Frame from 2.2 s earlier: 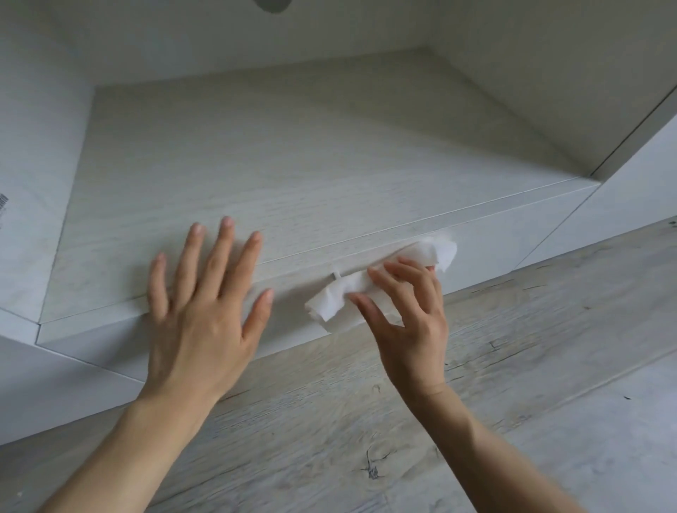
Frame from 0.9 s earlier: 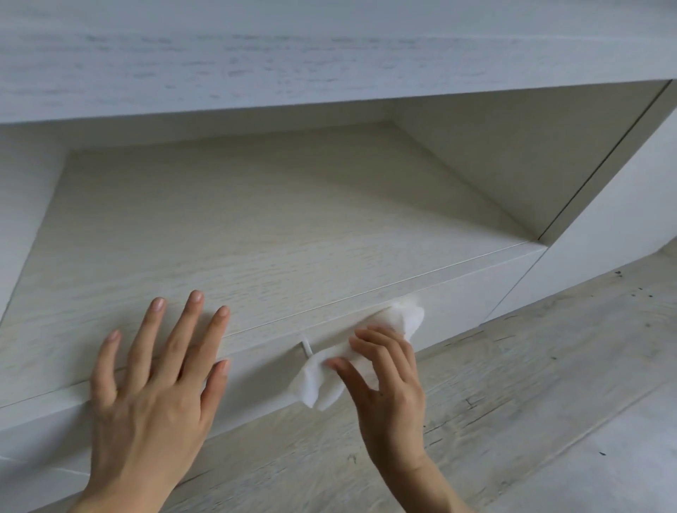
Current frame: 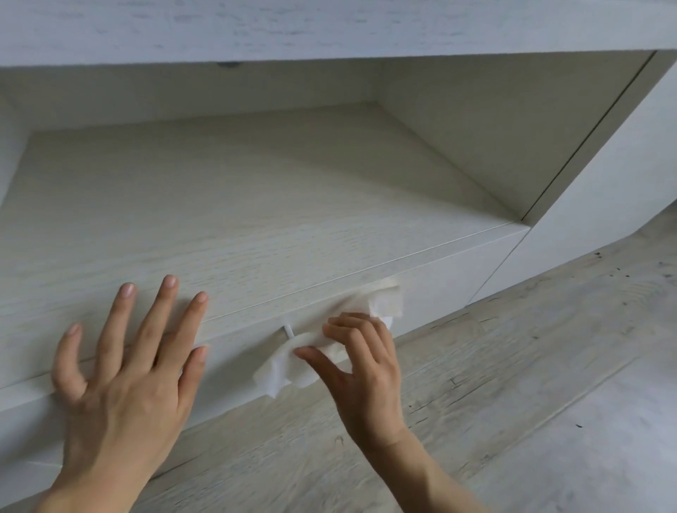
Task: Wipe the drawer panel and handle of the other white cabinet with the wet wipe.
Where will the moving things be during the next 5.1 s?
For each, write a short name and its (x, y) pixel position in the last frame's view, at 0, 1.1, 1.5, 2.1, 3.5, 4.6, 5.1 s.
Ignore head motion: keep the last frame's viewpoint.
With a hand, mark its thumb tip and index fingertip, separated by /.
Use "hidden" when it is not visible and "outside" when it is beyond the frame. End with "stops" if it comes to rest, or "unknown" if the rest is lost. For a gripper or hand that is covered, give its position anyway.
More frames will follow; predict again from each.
white wet wipe: (317, 336) (354, 311) (356, 317) (347, 312) (326, 349) (321, 325) (325, 323)
right hand: (306, 339)/(325, 330) (293, 338)/(312, 332) (290, 342)/(294, 334) (280, 331)/(295, 321) (332, 323)/(347, 306) (283, 372)/(279, 335) (311, 344)/(303, 334)

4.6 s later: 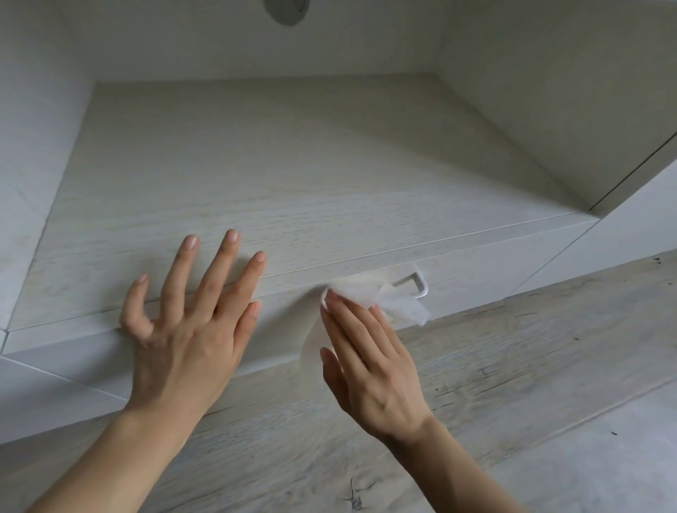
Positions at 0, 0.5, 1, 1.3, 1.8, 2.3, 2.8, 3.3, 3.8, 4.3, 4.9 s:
white wet wipe: (368, 296) (371, 295) (343, 334) (375, 342) (378, 317) (416, 331) (398, 338) (375, 332) (375, 365) (359, 359) (439, 272)
left hand: (246, 291)/(248, 244) (245, 293)/(247, 247) (245, 289)/(247, 244) (298, 305)/(289, 263) (360, 323)/(388, 358) (324, 319)/(325, 329) (348, 328)/(351, 324) (341, 332)/(352, 299) (360, 317)/(361, 345) (310, 318)/(298, 365) (283, 258)/(309, 256)
right hand: (327, 338)/(326, 301) (355, 314)/(349, 303) (383, 308)/(389, 313) (364, 290)/(371, 309) (412, 273)/(402, 308) (456, 247)/(442, 301) (469, 245)/(449, 288) (440, 297)/(451, 298) (427, 283)/(433, 302) (376, 315)/(403, 332) (460, 287)/(438, 276)

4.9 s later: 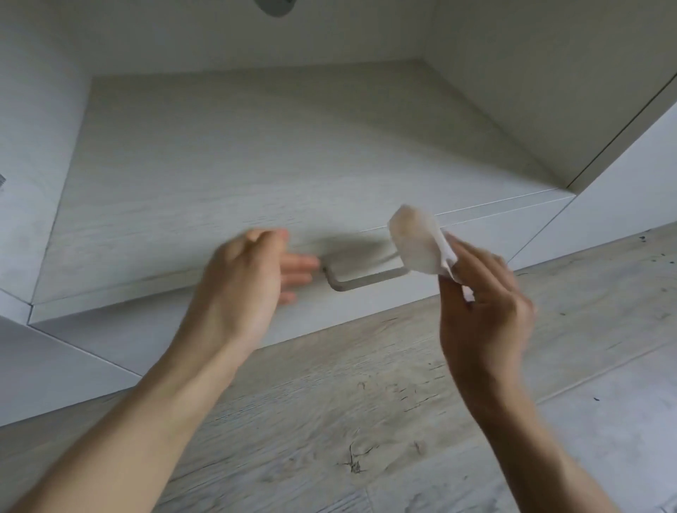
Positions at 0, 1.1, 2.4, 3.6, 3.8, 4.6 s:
white wet wipe: (421, 242) (351, 267) (361, 284) (338, 281) (338, 283) (376, 277)
left hand: (278, 232)/(302, 229) (274, 287)/(256, 232) (280, 286)/(260, 230) (283, 289)/(259, 230) (284, 293)/(261, 233) (281, 288)/(258, 230)
right hand: (441, 256)/(420, 246) (350, 264)/(350, 275) (376, 280)/(377, 272) (346, 282)/(352, 278) (354, 281)/(357, 275) (405, 278)/(402, 268)

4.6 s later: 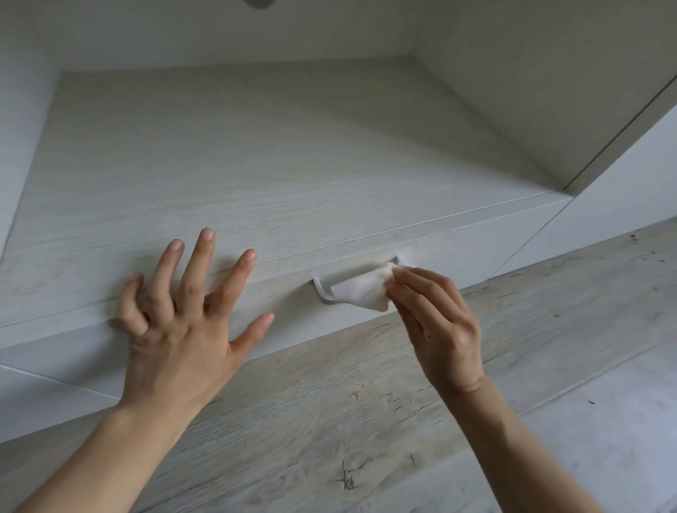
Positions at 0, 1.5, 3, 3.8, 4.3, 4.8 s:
white wet wipe: (368, 288) (314, 292) (368, 259) (335, 291) (321, 287) (367, 282)
right hand: (399, 288)/(396, 278) (325, 298)/(333, 292) (368, 268)/(382, 271) (346, 297)/(345, 285) (319, 298)/(324, 283) (376, 288)/(376, 275)

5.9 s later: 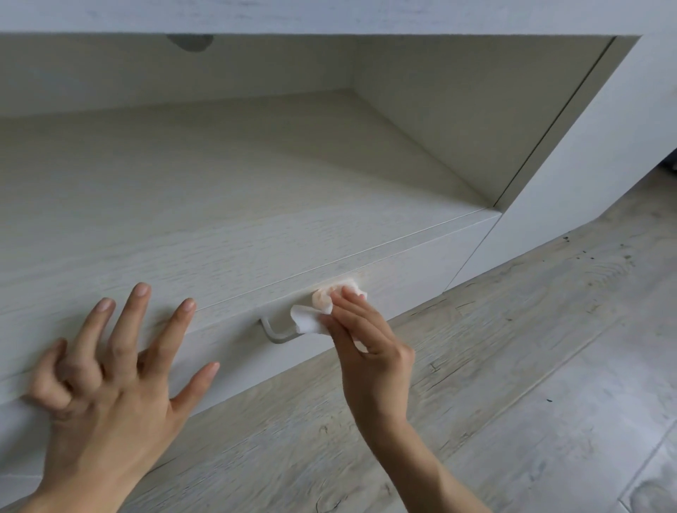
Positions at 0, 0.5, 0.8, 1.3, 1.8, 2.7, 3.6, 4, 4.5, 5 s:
white wet wipe: (320, 307) (274, 320) (319, 309) (282, 318) (319, 310) (415, 288) outside outside outside outside
left hand: (207, 350)/(172, 290) (207, 351)/(170, 288) (207, 351)/(171, 289) (206, 352)/(174, 292) (210, 350)/(175, 290) (216, 354)/(184, 296) (670, 55)/outside outside outside outside
right hand: (325, 317)/(329, 301) (274, 329)/(270, 322) (325, 319)/(323, 306) (265, 336)/(262, 327) (333, 314)/(330, 300) (416, 310)/(418, 297) outside outside outside outside

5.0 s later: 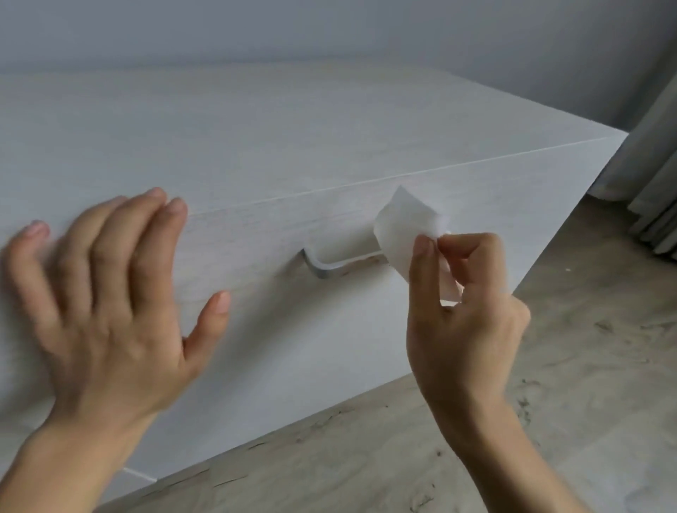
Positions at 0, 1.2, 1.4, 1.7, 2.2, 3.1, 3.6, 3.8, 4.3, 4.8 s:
white wet wipe: (410, 235) (385, 277) (324, 266) (346, 266) (367, 314) (355, 279) (346, 283) (327, 289) (330, 281) (342, 270)
left hand: (217, 268)/(178, 188) (201, 274)/(170, 196) (205, 273)/(173, 193) (204, 274)/(169, 194) (342, 276)/(311, 263) (287, 223)/(281, 201) (190, 214)/(165, 172) (196, 229)/(174, 183) (197, 235)/(176, 185) (203, 236)/(178, 184)
right hand: (433, 239)/(428, 246) (296, 273)/(295, 260) (330, 262)/(335, 242) (376, 243)/(373, 225) (354, 259)/(356, 260) (309, 284)/(323, 243) (341, 256)/(354, 235) (308, 260)/(315, 239) (323, 265)/(328, 246) (331, 261)/(359, 241)

